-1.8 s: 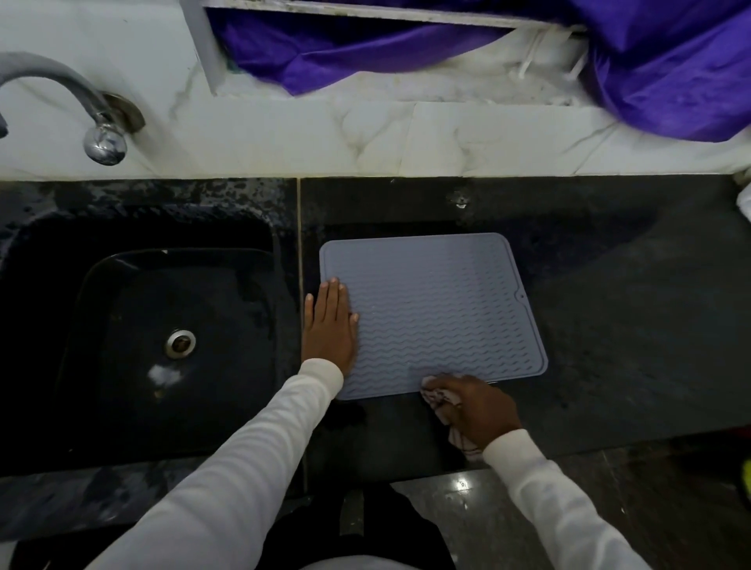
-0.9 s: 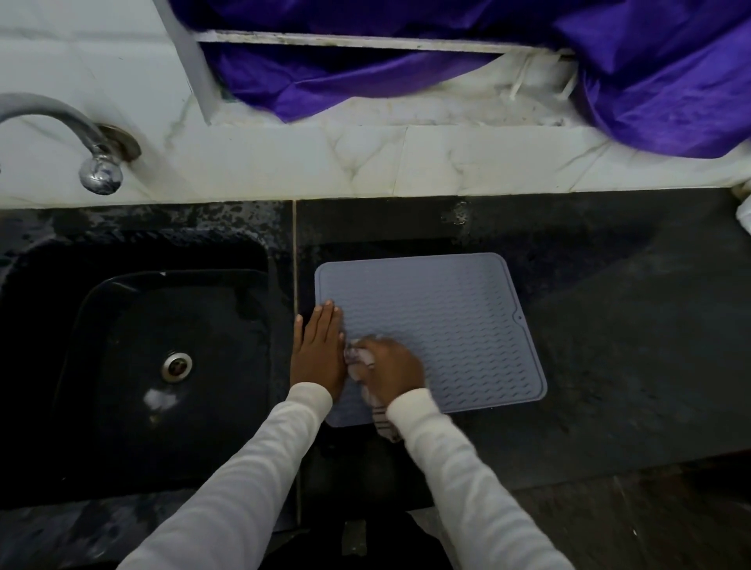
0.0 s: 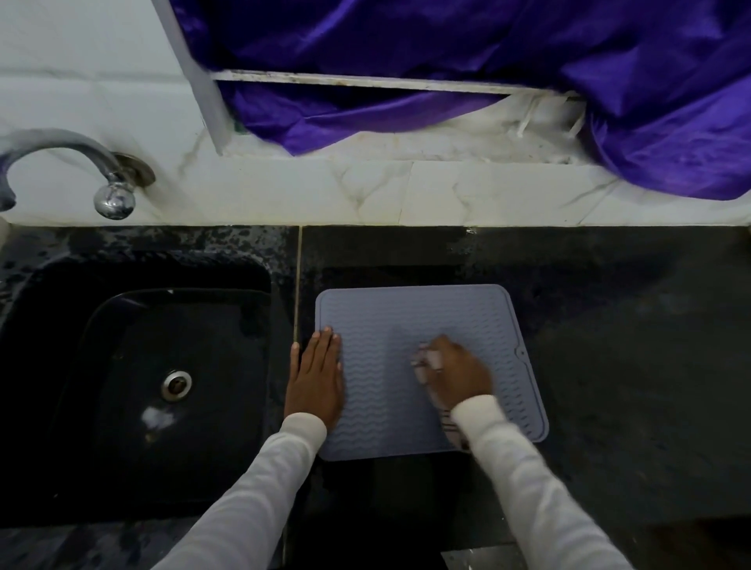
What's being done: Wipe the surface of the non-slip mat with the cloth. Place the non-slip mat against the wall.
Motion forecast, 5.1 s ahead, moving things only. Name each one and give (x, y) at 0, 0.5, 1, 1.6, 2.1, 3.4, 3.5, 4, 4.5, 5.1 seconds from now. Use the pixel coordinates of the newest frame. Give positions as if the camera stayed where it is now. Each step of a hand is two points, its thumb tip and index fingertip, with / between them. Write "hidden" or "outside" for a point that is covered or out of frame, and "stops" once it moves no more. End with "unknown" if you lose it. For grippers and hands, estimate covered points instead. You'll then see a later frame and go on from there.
grey non-slip mat: (422, 369) (422, 369) (422, 369) (422, 369) (422, 369) (422, 369) (422, 369) (425, 371) (426, 366) (425, 348)
checkered cloth: (435, 388) (443, 392) (436, 339) (463, 327) (486, 327) (385, 516) (385, 517) (393, 517) (393, 517) hidden
left hand: (335, 363)/(331, 335) (335, 363)/(332, 337) (337, 363)/(333, 335) (336, 364)/(333, 336) (336, 363)/(332, 335) (340, 532)/(350, 498) (343, 535)/(347, 502) (320, 382)/(312, 365) (344, 340)/(328, 323) (333, 321)/(325, 284)
right hand: (421, 367)/(430, 356) (437, 388)/(437, 379) (424, 313)/(425, 295) (474, 288)/(474, 286) (499, 292)/(504, 283) (426, 526)/(430, 491) (424, 525)/(431, 485) (527, 371)/(531, 351) (516, 334)/(517, 332) (508, 281)/(504, 272)

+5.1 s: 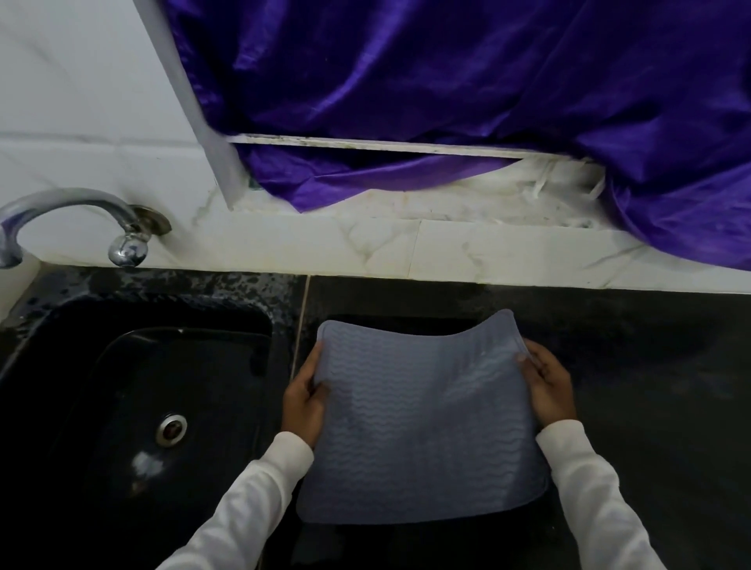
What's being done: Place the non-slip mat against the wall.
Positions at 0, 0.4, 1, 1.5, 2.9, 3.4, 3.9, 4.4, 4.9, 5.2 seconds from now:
grey non-slip mat: (422, 423) (411, 362) (408, 357) (408, 353) (402, 349) (406, 348) (407, 347) (405, 344) (403, 342) (405, 327)
left hand: (326, 383)/(321, 343) (315, 327)/(310, 291) (319, 326)/(312, 298) (309, 407)/(309, 364) (303, 396)/(302, 354) (310, 399)/(303, 359) (301, 403)/(286, 373) (296, 405)/(286, 378) (298, 405)/(283, 381) (311, 460)/(308, 434)
right hand: (518, 353)/(515, 342) (496, 308)/(496, 301) (491, 327)/(508, 308) (499, 390)/(502, 366) (498, 388)/(502, 367) (502, 392)/(506, 368) (504, 402)/(512, 379) (508, 408)/(514, 390) (508, 412)/(515, 395) (493, 461)/(485, 441)

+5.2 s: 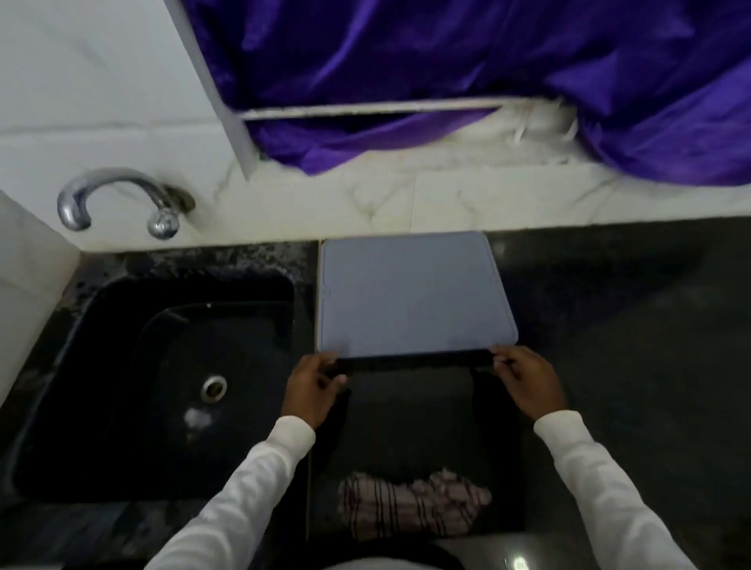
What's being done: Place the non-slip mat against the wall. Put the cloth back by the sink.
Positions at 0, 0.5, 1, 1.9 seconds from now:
checkered cloth: (411, 505) (407, 514) (376, 426) outside
left hand: (342, 381)/(337, 360) (380, 544)/(389, 501) (352, 443)/(343, 417) outside
right hand: (498, 367)/(490, 352) (433, 527)/(422, 485) (401, 434)/(390, 402) (22, 381)/outside

